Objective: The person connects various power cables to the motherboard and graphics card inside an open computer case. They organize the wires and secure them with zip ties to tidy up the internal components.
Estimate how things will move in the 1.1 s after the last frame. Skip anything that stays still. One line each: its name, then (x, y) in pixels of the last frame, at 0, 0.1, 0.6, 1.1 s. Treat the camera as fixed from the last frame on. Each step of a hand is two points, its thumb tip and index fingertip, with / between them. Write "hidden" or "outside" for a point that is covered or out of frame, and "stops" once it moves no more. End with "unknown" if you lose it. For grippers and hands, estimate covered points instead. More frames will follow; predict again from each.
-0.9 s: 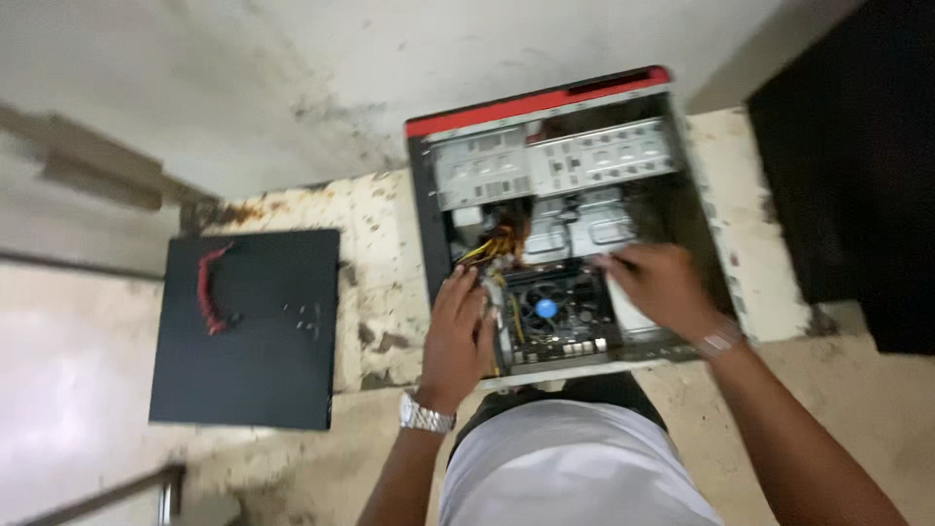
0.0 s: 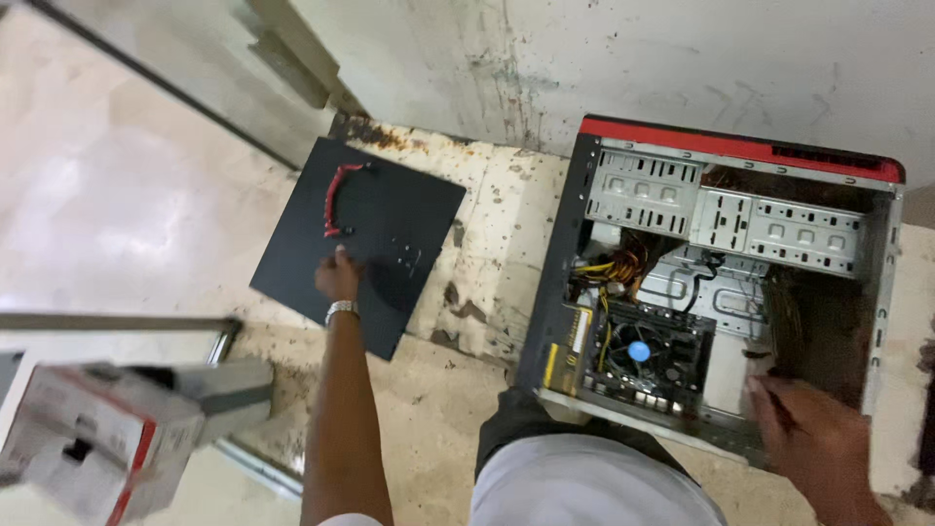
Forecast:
red SATA cable: (330, 197) (330, 197) (321, 194) (781, 495)
left hand: (339, 248)/(350, 259) (333, 244)/(317, 230) (328, 225)/(331, 215) outside
right hand: (754, 392)/(753, 386) (752, 390)/(756, 382) (689, 385)/(694, 395) (754, 503)/(763, 477)

